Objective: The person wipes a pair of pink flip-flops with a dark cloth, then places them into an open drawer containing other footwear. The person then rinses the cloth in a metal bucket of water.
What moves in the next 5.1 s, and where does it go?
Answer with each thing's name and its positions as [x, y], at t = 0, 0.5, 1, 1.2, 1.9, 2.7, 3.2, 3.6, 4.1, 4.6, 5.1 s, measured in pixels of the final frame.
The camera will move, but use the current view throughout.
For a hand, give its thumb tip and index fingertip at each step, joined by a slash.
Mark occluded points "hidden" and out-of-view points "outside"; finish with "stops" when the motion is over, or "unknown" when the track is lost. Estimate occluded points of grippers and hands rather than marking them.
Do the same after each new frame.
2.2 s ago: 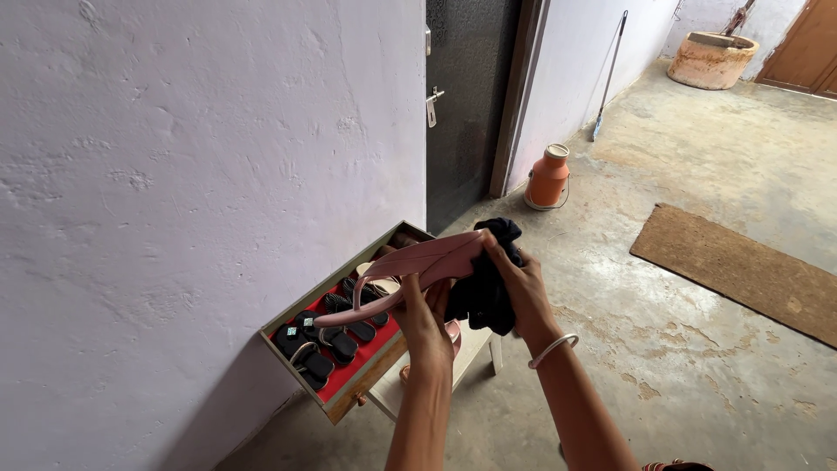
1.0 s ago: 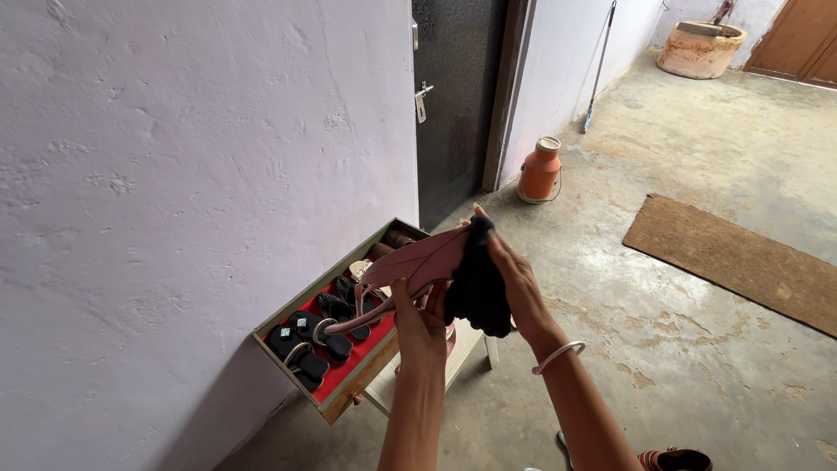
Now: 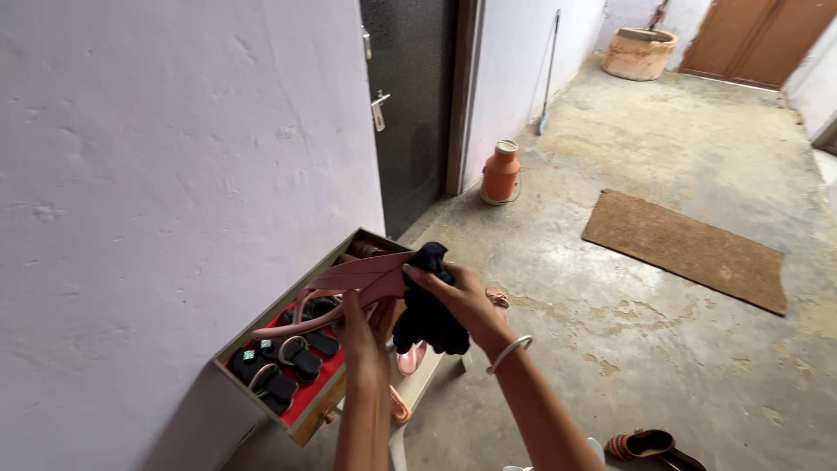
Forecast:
pink flip-flop: [347, 285] [351, 282] [354, 284] [356, 282] [353, 281] [357, 278] [359, 278] [359, 278] [360, 280] [370, 272] [383, 261]
dark cloth: [430, 306] [431, 306] [434, 308] [434, 306] [432, 307] [436, 309] [441, 313] [439, 310] [435, 300] [445, 298] [461, 289]
left hand: [350, 286]/[355, 286] [353, 283]/[363, 285] [357, 285]/[368, 286] [355, 283]/[373, 283] [355, 281]/[365, 281] [354, 277]/[373, 275] [356, 279]/[374, 275] [359, 275]/[370, 273] [370, 281]/[365, 284] [379, 274]/[377, 277] [361, 278]/[335, 283]
right hand: [414, 272]/[411, 280] [434, 259]/[424, 283] [425, 265]/[427, 295] [442, 255]/[427, 281] [432, 263]/[424, 287] [441, 269]/[429, 282] [444, 274]/[437, 287] [447, 265]/[436, 285] [425, 274]/[444, 236] [438, 260]/[439, 263] [458, 246]/[454, 257]

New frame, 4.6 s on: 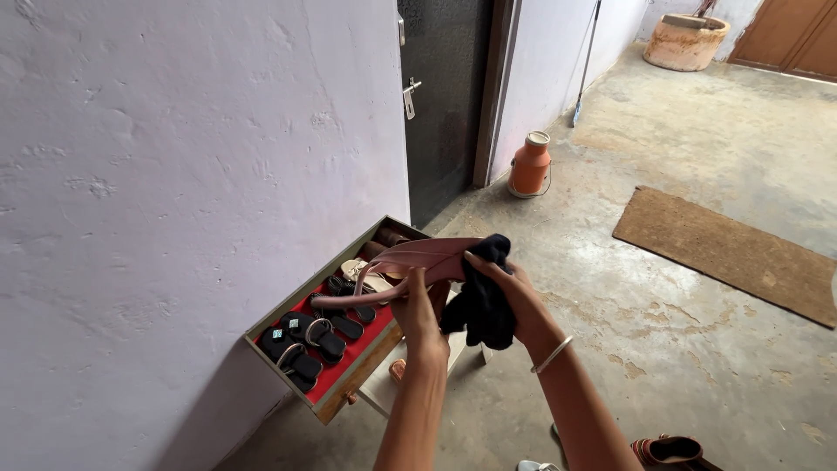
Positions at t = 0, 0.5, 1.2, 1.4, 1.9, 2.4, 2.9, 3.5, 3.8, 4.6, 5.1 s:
pink flip-flop: [407, 264] [422, 254] [422, 245] [431, 239] [423, 246] [417, 250] [415, 256] [428, 248] [434, 246] [431, 250] [421, 259]
dark cloth: [481, 294] [499, 286] [469, 278] [443, 279] [461, 287] [479, 281] [486, 305] [462, 303] [468, 307] [436, 290] [461, 298]
left hand: [416, 267]/[413, 270] [401, 269]/[373, 273] [409, 259]/[374, 272] [418, 259]/[388, 269] [412, 263]/[376, 273] [401, 266]/[367, 270] [376, 266]/[389, 267] [448, 298]/[427, 230] [446, 280]/[428, 247] [428, 271]/[420, 245] [454, 285]/[410, 249]
right hand: [476, 256]/[476, 259] [497, 242]/[492, 254] [465, 260]/[471, 238] [454, 278]/[454, 257] [464, 277]/[461, 259] [493, 248]/[499, 228] [469, 267]/[470, 226] [439, 291]/[446, 251] [449, 298]/[452, 233] [427, 281]/[432, 267] [471, 243]/[463, 247]

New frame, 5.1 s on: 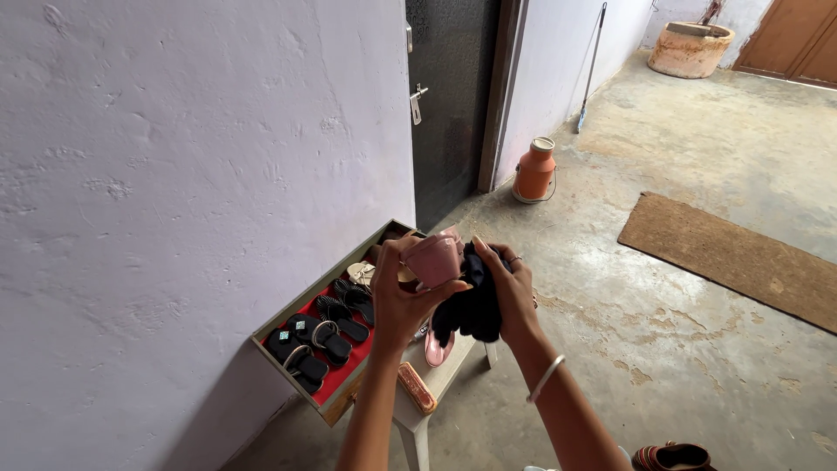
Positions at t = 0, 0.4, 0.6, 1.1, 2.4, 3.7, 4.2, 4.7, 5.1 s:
pink flip-flop: [435, 258] [426, 255] [427, 257] [420, 257] [424, 248] [437, 256] [442, 265] [444, 263] [447, 280]
dark cloth: [472, 298] [471, 297] [476, 299] [485, 279] [464, 274] [478, 293] [475, 319] [469, 319] [507, 264]
left hand: [468, 284]/[424, 248] [452, 289]/[412, 243] [451, 290]/[413, 240] [432, 280]/[386, 254] [430, 279]/[385, 260] [422, 291]/[427, 282] [413, 305]/[403, 271] [435, 294]/[420, 273] [403, 279]/[424, 285]
right hand: [483, 244]/[475, 249] [490, 247]/[469, 242] [494, 246]/[470, 245] [484, 242]/[501, 240] [472, 267]/[475, 238] [495, 246]/[489, 241] [474, 265]/[477, 272] [477, 264]/[484, 272] [517, 233]/[522, 226]

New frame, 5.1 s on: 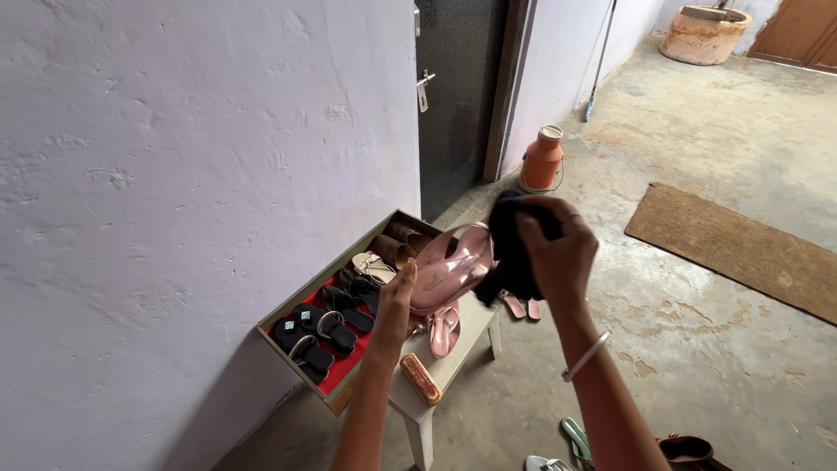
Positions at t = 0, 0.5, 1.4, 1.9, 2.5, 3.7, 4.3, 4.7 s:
pink flip-flop: [454, 266] [467, 277] [469, 283] [472, 285] [447, 284] [465, 284] [454, 286] [448, 260]
dark cloth: [515, 249] [496, 316] [497, 310] [511, 300] [445, 281] [475, 294] [479, 310] [482, 277]
left hand: [409, 265]/[430, 271] [427, 266]/[452, 261] [434, 274]/[449, 275] [426, 275]/[447, 272] [393, 274]/[422, 278] [418, 274]/[440, 279] [412, 276]/[437, 278] [421, 278]/[413, 252]
right hand: [526, 217]/[531, 209] [460, 265]/[460, 258] [463, 259]/[465, 250] [451, 273]/[449, 266] [428, 287]/[433, 273] [453, 270]/[454, 261] [453, 257]/[454, 252] [477, 247]/[484, 236]

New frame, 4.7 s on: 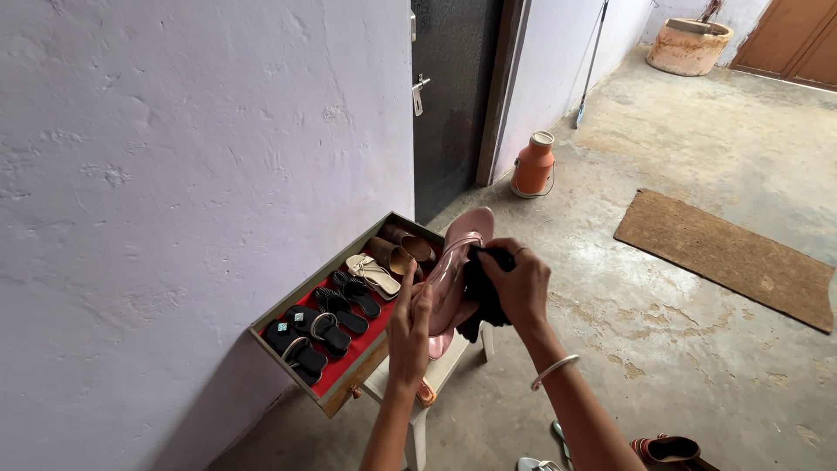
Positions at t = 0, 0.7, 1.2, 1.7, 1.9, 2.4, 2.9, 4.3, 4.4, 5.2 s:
pink flip-flop: [452, 271] [445, 248] [424, 228] [445, 238] [437, 239] [439, 239] [447, 244] [438, 299] [445, 308] [485, 333]
dark cloth: [485, 288] [470, 281] [437, 327] [452, 303] [447, 307] [431, 322] [445, 326] [466, 366] [470, 372] [505, 372]
left hand: [425, 289]/[416, 262] [431, 284]/[429, 258] [396, 266]/[398, 245] [406, 285]/[414, 266] [396, 286]/[407, 268] [392, 292]/[412, 280] [408, 283]/[422, 273] [407, 330]/[404, 326] [410, 328]/[411, 327] [437, 363]/[424, 364]
right hand: [481, 258]/[487, 246] [463, 255]/[468, 242] [424, 302]/[422, 284] [443, 246]/[458, 224] [438, 249]/[442, 235] [411, 275]/[421, 268] [425, 283]/[434, 277] [456, 305]/[460, 317] [466, 317]/[467, 326] [498, 339]/[495, 344]

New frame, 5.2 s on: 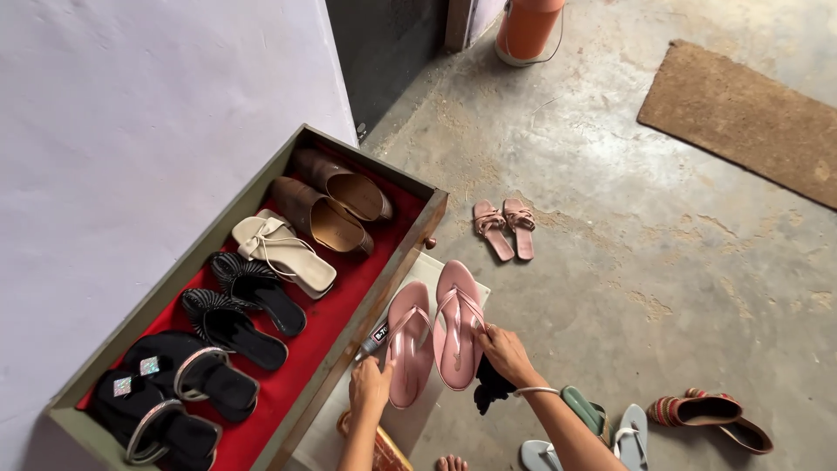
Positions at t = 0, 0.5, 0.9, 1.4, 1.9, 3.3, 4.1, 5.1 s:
pink flip-flop: [458, 324] [449, 315] [432, 324] stops
pink flip-flop: [408, 344] [401, 337] [384, 351] [417, 346] [373, 400] [243, 347] [177, 385] [217, 403]
dark cloth: [492, 382] [483, 369] [502, 365] [425, 399] [339, 421] [403, 325] [345, 380] [355, 349]
left hand: [393, 360]/[376, 358] [392, 346]/[378, 346] [373, 365]/[362, 360] [397, 394]/[397, 349] [290, 444]/[358, 354] [174, 414]/[256, 322] [178, 446]/[243, 365] [184, 459]/[261, 375]
right hand: [478, 329]/[476, 331] [462, 324]/[472, 332] [489, 325]/[509, 337] [478, 381]/[482, 360] [348, 429]/[337, 364] [405, 308]/[402, 287] [311, 415]/[223, 376] [382, 348]/[279, 326]

